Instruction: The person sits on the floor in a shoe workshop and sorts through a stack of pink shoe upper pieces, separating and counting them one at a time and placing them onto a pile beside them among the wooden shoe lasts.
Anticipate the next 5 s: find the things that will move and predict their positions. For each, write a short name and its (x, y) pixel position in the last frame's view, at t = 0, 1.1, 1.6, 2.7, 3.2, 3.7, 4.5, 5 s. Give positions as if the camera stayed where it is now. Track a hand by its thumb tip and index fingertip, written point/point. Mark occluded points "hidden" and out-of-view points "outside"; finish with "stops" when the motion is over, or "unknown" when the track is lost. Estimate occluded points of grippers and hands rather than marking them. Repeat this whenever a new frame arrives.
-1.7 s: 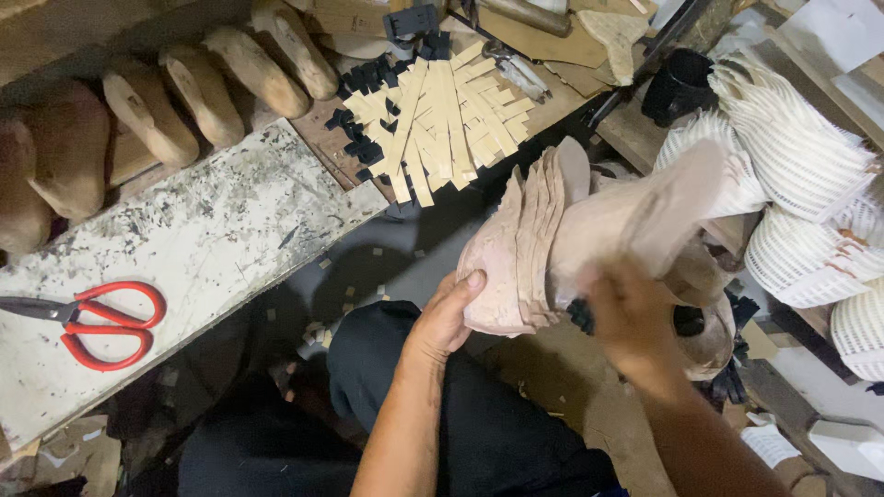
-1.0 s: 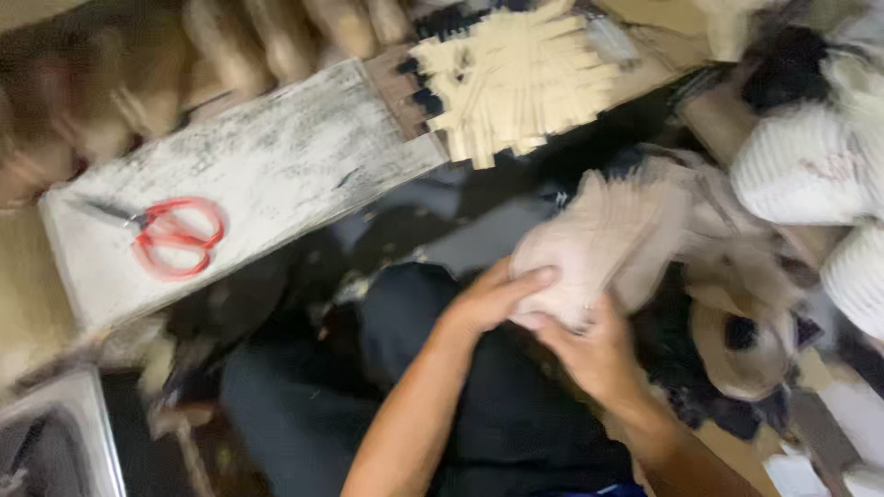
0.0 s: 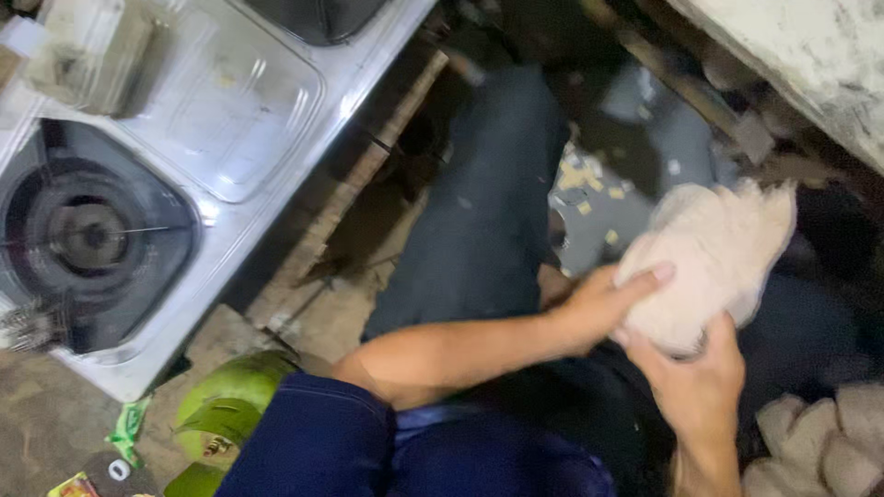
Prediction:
small bunch of pink shoe uppers: hidden hidden hidden outside outside outside outside (802, 398)
left hand: (663, 274)/(676, 281) (641, 206)/(632, 187) (658, 202)/(644, 194) (593, 267)/(593, 250) (660, 235)/(653, 230) (687, 411)/(687, 396) (701, 393)/(691, 379) (747, 360)/(753, 361)
right hand: (628, 333)/(679, 305) (668, 5)/outside outside (649, 411)/(657, 402) (608, 401)/(616, 394) (756, 482)/(792, 494) outside (748, 439)/(852, 491)

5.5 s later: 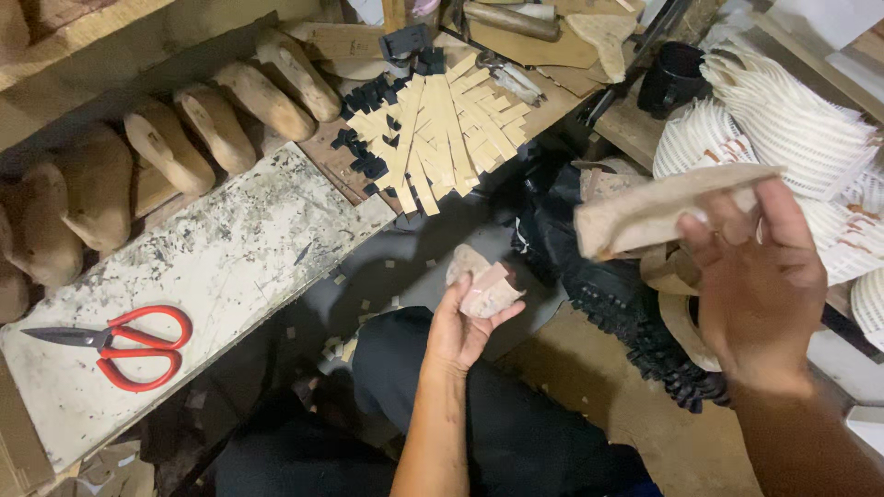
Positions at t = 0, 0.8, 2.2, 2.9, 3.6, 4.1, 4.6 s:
small bunch of pink shoe uppers: (486, 287) (517, 273) (533, 279) (513, 258) (514, 285) (516, 314) (485, 305)
left hand: (464, 272)/(489, 256) (474, 279)/(489, 264) (489, 297)/(509, 290) (487, 286)/(503, 279) (484, 322)/(496, 309) (476, 362)/(486, 336) (449, 362)/(448, 320)
right hand: (766, 226)/(753, 189) (558, 312)/(550, 284) (564, 284)/(551, 289) (516, 320)/(530, 285) (536, 336)/(529, 334) (533, 355)/(529, 355) (484, 400)/(481, 368)

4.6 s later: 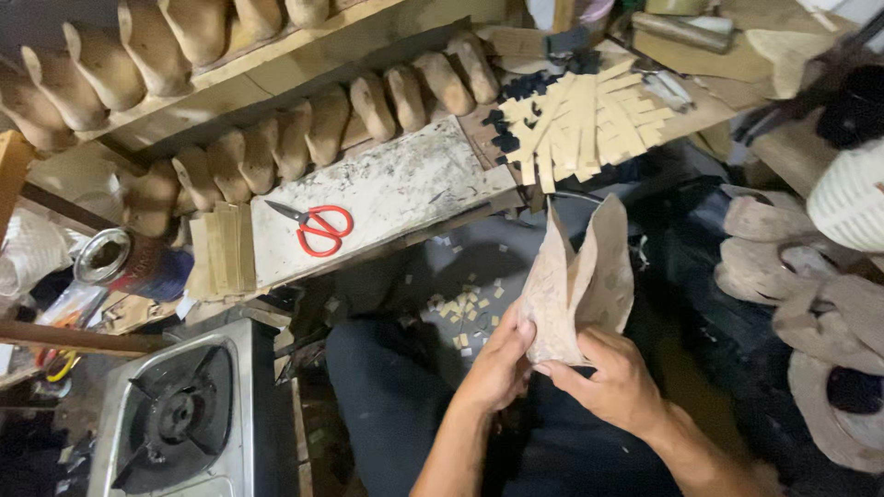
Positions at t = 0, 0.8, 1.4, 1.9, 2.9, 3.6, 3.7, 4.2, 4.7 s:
small bunch of pink shoe uppers: (575, 287) (523, 263) (500, 298) (494, 302) (508, 293) (506, 267) (511, 266) (515, 285) (513, 288)
right hand: (547, 367)/(553, 339) (496, 311)/(500, 304) (498, 341)/(497, 337) (486, 347)/(478, 336) (501, 347)/(493, 344) (478, 312)/(480, 311) (482, 304)/(476, 296) (499, 328)/(489, 324) (502, 339)/(496, 330)

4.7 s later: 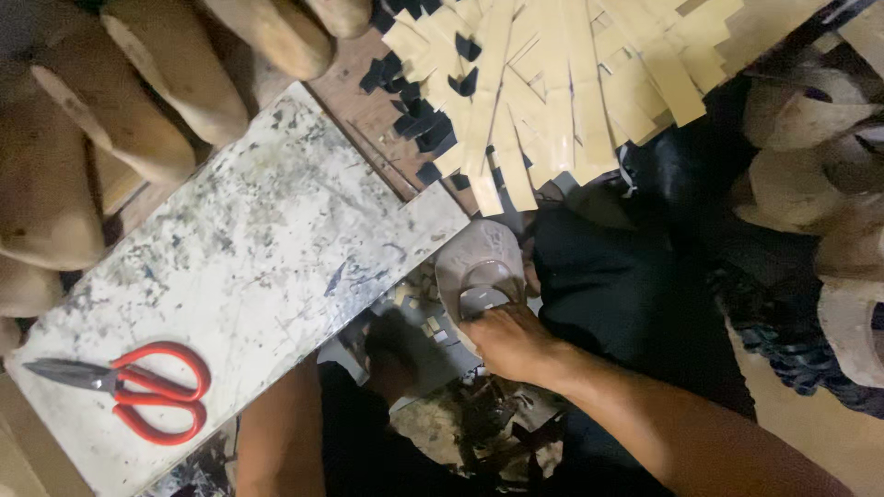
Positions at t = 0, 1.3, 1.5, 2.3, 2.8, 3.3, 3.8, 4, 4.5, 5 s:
small bunch of pink shoe uppers: (479, 273) (464, 301) (465, 300) (460, 270) (567, 376) (762, 385) (737, 345) (745, 346) (751, 344) (747, 332)
right hand: (486, 351)/(475, 338) (474, 377)/(467, 376) (480, 383)/(471, 378) (432, 332)/(428, 318) outside/(604, 496) (804, 377)/(813, 333) (858, 295)/outside (854, 311)/outside outside outside

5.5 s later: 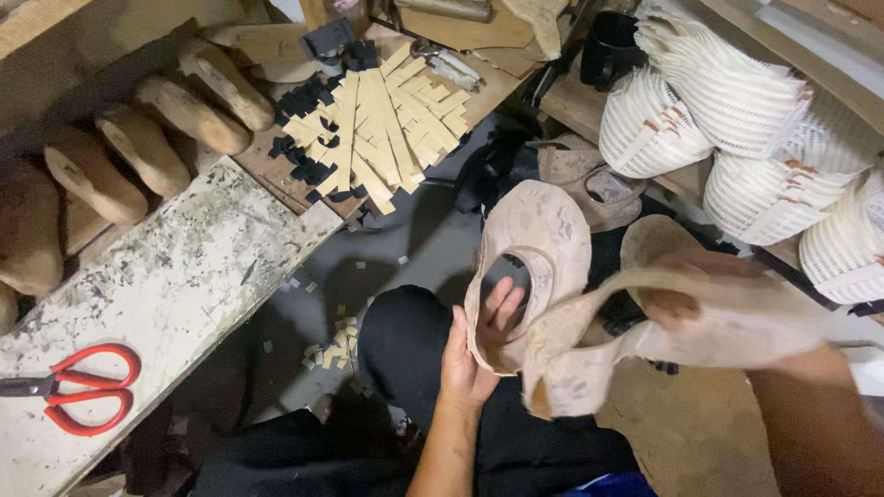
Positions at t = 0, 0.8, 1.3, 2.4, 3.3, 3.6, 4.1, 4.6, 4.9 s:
small bunch of pink shoe uppers: (525, 269) (545, 286) (538, 288) (489, 298) (522, 295) (525, 290) (523, 294) (508, 300) (516, 305)
pink shoe upper piece: (677, 329) (577, 263) hidden hidden hidden hidden hidden hidden hidden
ring-shaped pink shoe upper: (659, 248) (659, 248) (659, 248) (659, 248) (659, 248) (659, 248) (659, 248) (659, 248) (668, 275)
pink shoe upper piece: hidden hidden hidden hidden (575, 242) (589, 212) (551, 264) hidden hidden
left hand: (451, 309)/(491, 280) (481, 316)/(514, 306) (473, 315)/(500, 300) (448, 320)/(469, 311) (481, 314)/(511, 306) (485, 313)/(513, 301) (481, 310)/(505, 302) (485, 316)/(496, 296) (503, 322)/(509, 301)
right hand: (704, 277)/(639, 271) (558, 337)/(551, 307) (531, 357)/(527, 336) (526, 312)/(526, 314) (559, 312)/(559, 286) (570, 314)/(561, 298) (549, 354)/(532, 341) (591, 292)/(597, 278) (637, 313)/(645, 284)

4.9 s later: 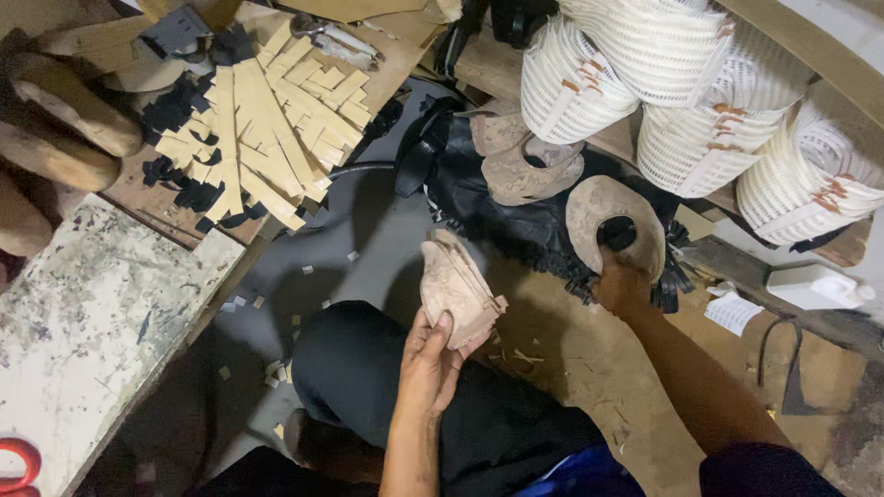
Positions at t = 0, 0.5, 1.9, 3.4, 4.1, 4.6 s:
small bunch of pink shoe uppers: (457, 293) (468, 291) (474, 311) (466, 294) (469, 283) (471, 294)
ring-shaped pink shoe upper: (615, 228) (575, 250) (544, 247) (568, 225) (585, 185) (655, 219)
left hand: (445, 315)/(451, 288) (448, 313)/(459, 289) (420, 320)/(463, 302) (445, 325)/(463, 301) (435, 314)/(448, 284) (444, 335)/(451, 290)
right hand: (590, 270)/(595, 239) (607, 254)/(604, 242) (597, 220)/(585, 211) (625, 211)/(621, 213) (677, 186)/(667, 189) (739, 140)/(720, 149)

